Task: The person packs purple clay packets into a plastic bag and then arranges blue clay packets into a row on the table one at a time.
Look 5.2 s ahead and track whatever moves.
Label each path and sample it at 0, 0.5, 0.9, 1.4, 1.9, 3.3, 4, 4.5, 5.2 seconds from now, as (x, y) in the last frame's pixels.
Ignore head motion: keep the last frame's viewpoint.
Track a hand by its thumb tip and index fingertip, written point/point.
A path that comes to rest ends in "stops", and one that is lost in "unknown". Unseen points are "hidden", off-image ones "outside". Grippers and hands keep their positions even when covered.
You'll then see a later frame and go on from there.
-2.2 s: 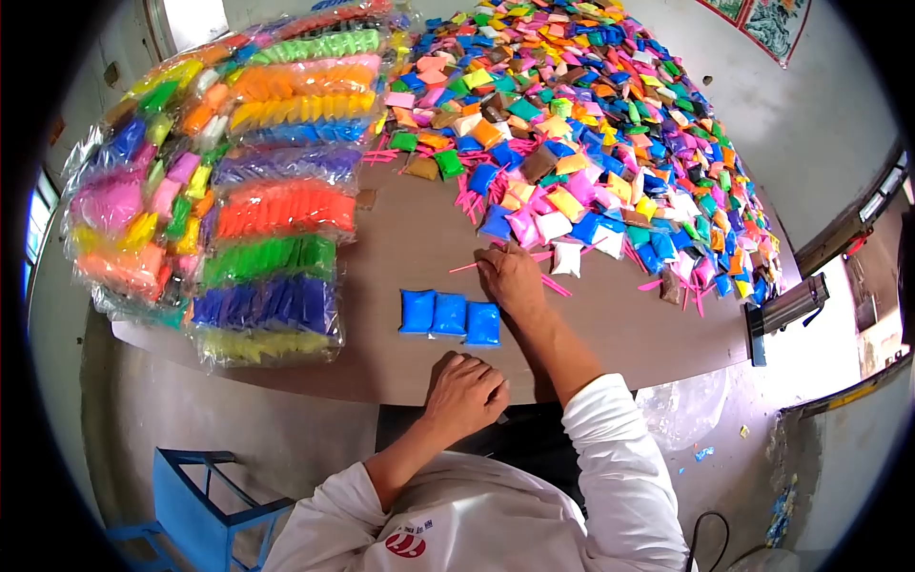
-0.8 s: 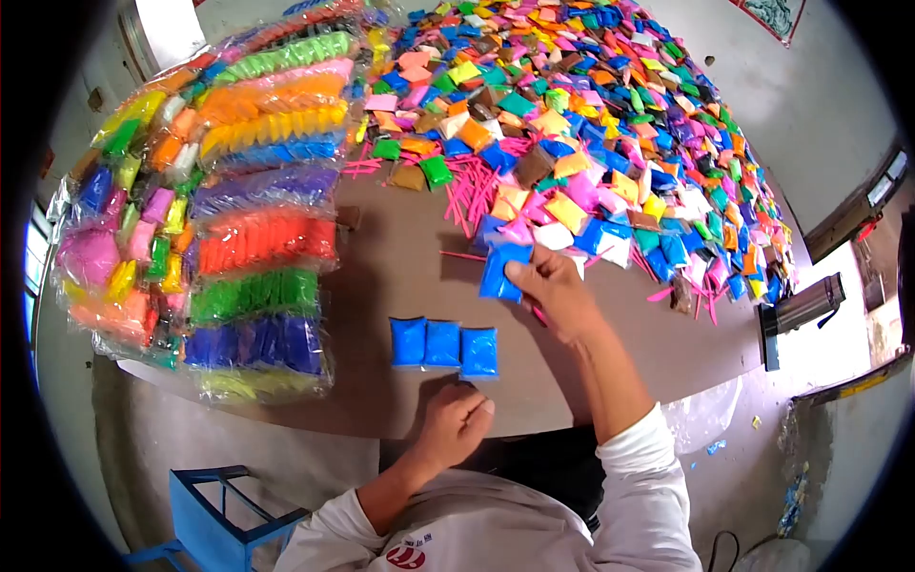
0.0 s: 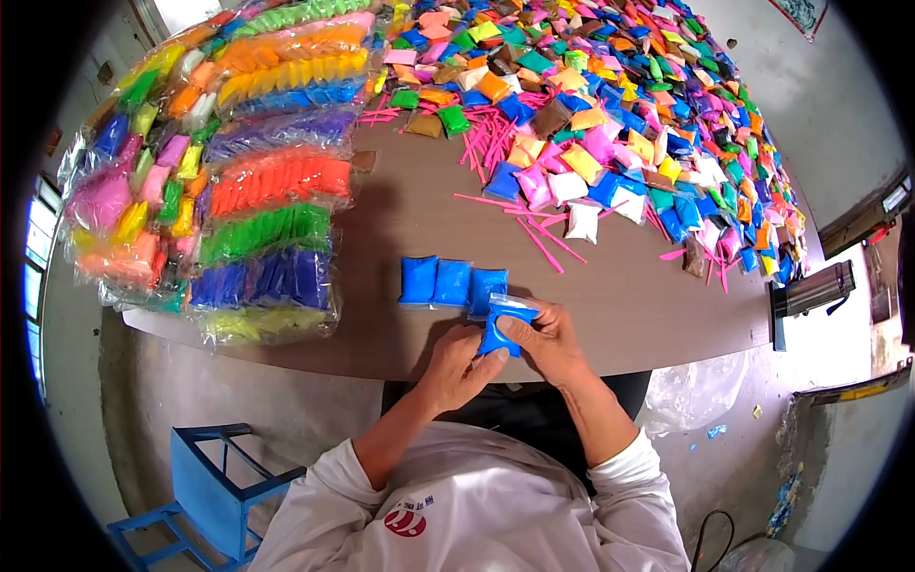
blue clay packet: (489, 287) (489, 287) (489, 287) (489, 287) (489, 287) (474, 274) (442, 276) stops
blue clay packet: (505, 326) (510, 323) (527, 293) (528, 304) (520, 284) (509, 278) (479, 284) stops
blue clay packet: (605, 189) (605, 189) (605, 189) (605, 189) (605, 189) (605, 189) (614, 184) (617, 231) (516, 334)
right hand: (504, 318)/(494, 313) (512, 335)/(507, 334) (550, 310)/(532, 287) (556, 319)/(535, 292) (516, 309)/(519, 280) (504, 297)/(511, 263) (609, 186)/(626, 191) (618, 229)/(617, 225) (516, 331)/(507, 317)

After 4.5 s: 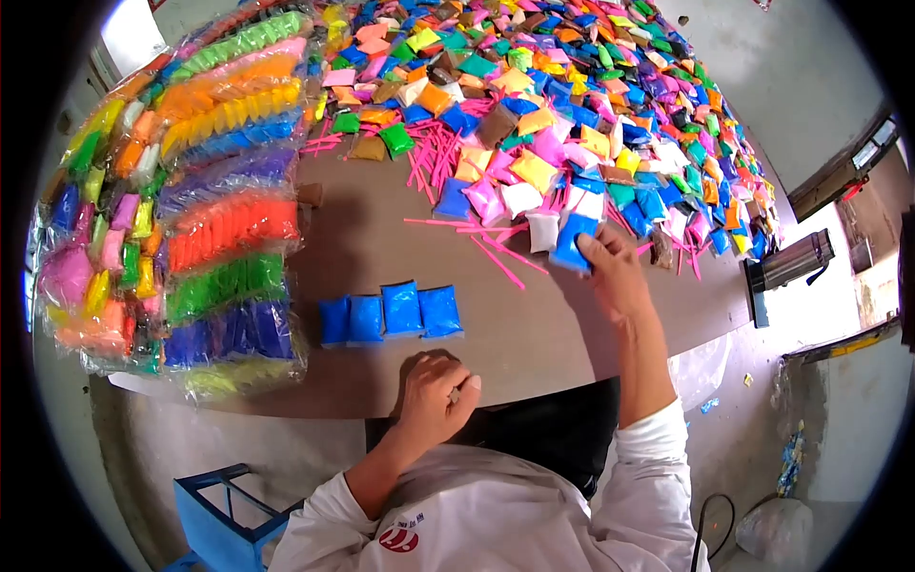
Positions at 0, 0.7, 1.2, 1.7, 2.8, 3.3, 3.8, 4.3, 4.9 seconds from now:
blue clay packet: (575, 242) (482, 361) stops
right hand: (575, 239)/(575, 234) (480, 359)/(470, 345) (476, 360)/(468, 347) (483, 355)/(472, 349) (482, 362)/(476, 359) (483, 354)/(473, 343) (481, 353)/(472, 347) (486, 365)/(478, 356) (484, 362)/(475, 348)

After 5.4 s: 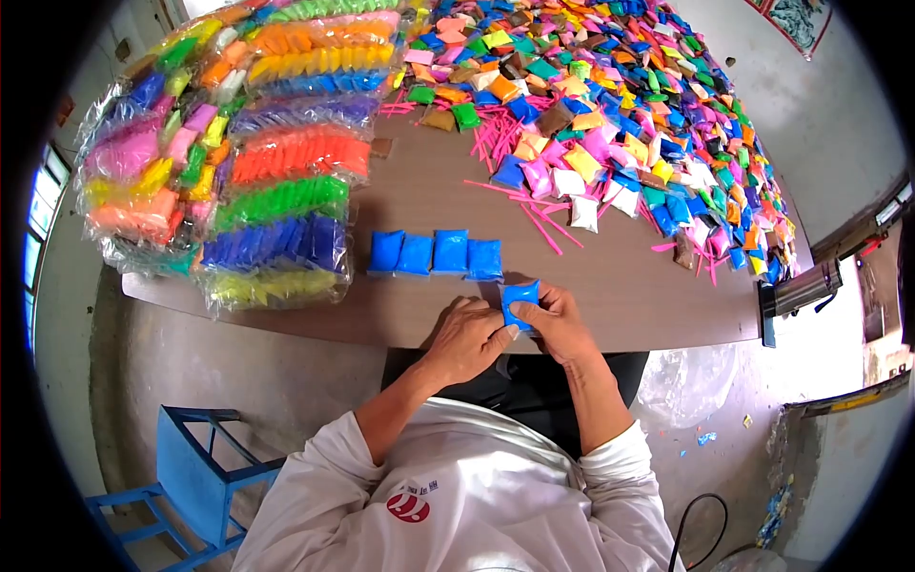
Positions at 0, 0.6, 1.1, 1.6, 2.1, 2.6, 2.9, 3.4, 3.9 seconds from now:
blue clay packet: (520, 305) (522, 307) (521, 306) (523, 305) (522, 304) (520, 301) (522, 309) (527, 261) (521, 262)
right hand: (514, 306)/(509, 298) (514, 301)/(508, 294) (516, 295)/(511, 290) (520, 302)/(515, 300) (519, 305)/(513, 300) (522, 297)/(517, 301) (518, 309)/(515, 309) (523, 259)/(526, 241) (531, 249)/(536, 233)

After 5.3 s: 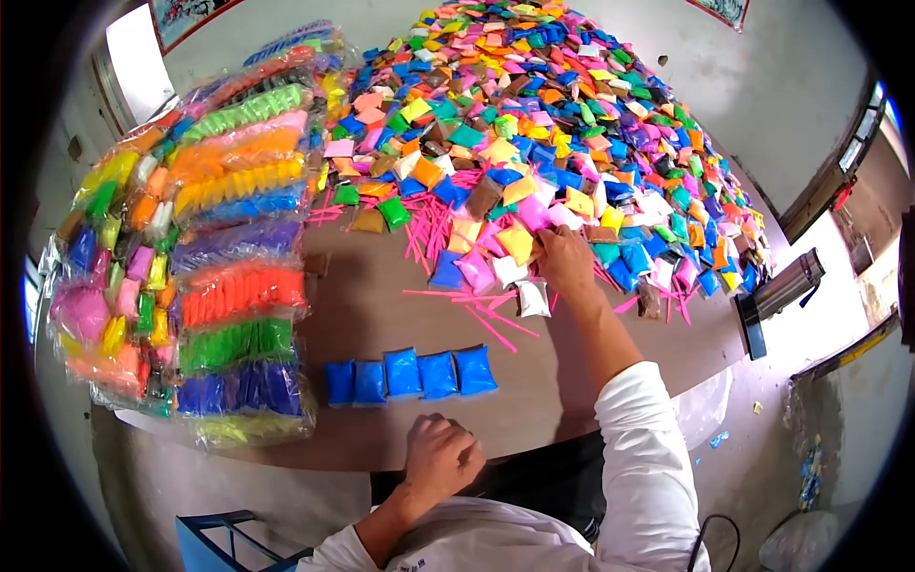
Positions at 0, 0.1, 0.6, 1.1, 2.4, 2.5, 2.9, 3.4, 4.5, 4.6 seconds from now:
blue clay packet: hidden hidden (544, 228) (529, 355) (471, 421) (476, 421) (496, 401) (512, 361) stops
right hand: (541, 247)/(542, 241) (544, 252)/(546, 247) (552, 234)/(553, 229) (547, 341)/(532, 338) (468, 416)/(463, 414) (468, 415)/(461, 411) (495, 417)/(494, 412) (522, 362)/(533, 356) (628, 284)/(631, 268) (626, 285)/(629, 270)

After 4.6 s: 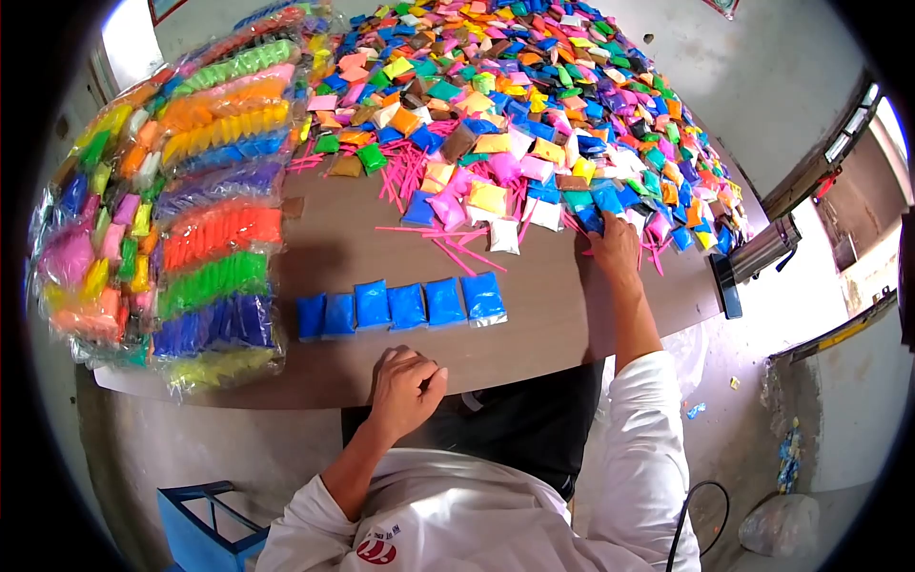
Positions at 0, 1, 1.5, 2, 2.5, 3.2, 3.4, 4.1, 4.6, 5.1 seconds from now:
blue clay packet: (589, 217) (440, 353) (444, 356) (444, 353) (532, 289) (518, 289) stops
blue clay packet: hidden hidden hidden hidden hidden (628, 196) (628, 196) (631, 191) (569, 249) (442, 346)
right hand: (597, 231)/(600, 217) (463, 350)/(451, 327) (445, 348)/(441, 345) (451, 344)/(441, 344) (525, 288)/(530, 277) (604, 229)/(606, 225) (643, 208)/(643, 202) (631, 194)/(640, 188) (576, 256)/(569, 237) (456, 362)/(446, 343)

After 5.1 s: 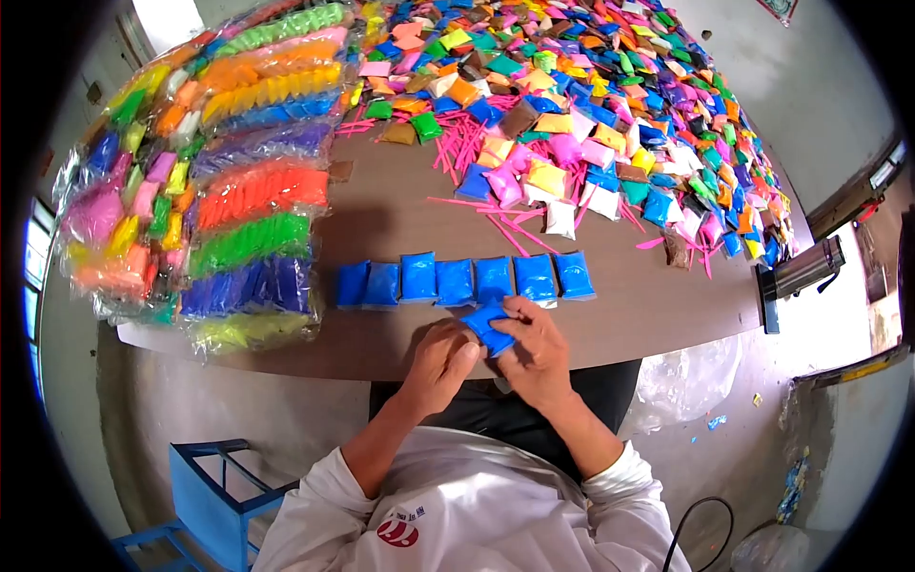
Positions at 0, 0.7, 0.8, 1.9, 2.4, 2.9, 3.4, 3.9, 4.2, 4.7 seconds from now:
blue clay packet: (490, 327) (487, 341) (489, 341) (606, 270) (594, 276) hidden hidden hidden hidden (592, 271)
blue clay packet: (485, 113) (485, 113) (485, 113) (485, 113) (485, 113) (485, 113) (481, 109) (483, 105) (511, 118) (496, 308)
right hand: (501, 345)/(495, 325) (484, 337)/(484, 328) (489, 338)/(487, 322) (603, 264)/(613, 245) (595, 261)/(604, 246) (509, 143)/(509, 141) (491, 115)/(495, 96) (477, 115)/(490, 106) (500, 120)/(511, 123) (482, 315)/(513, 326)

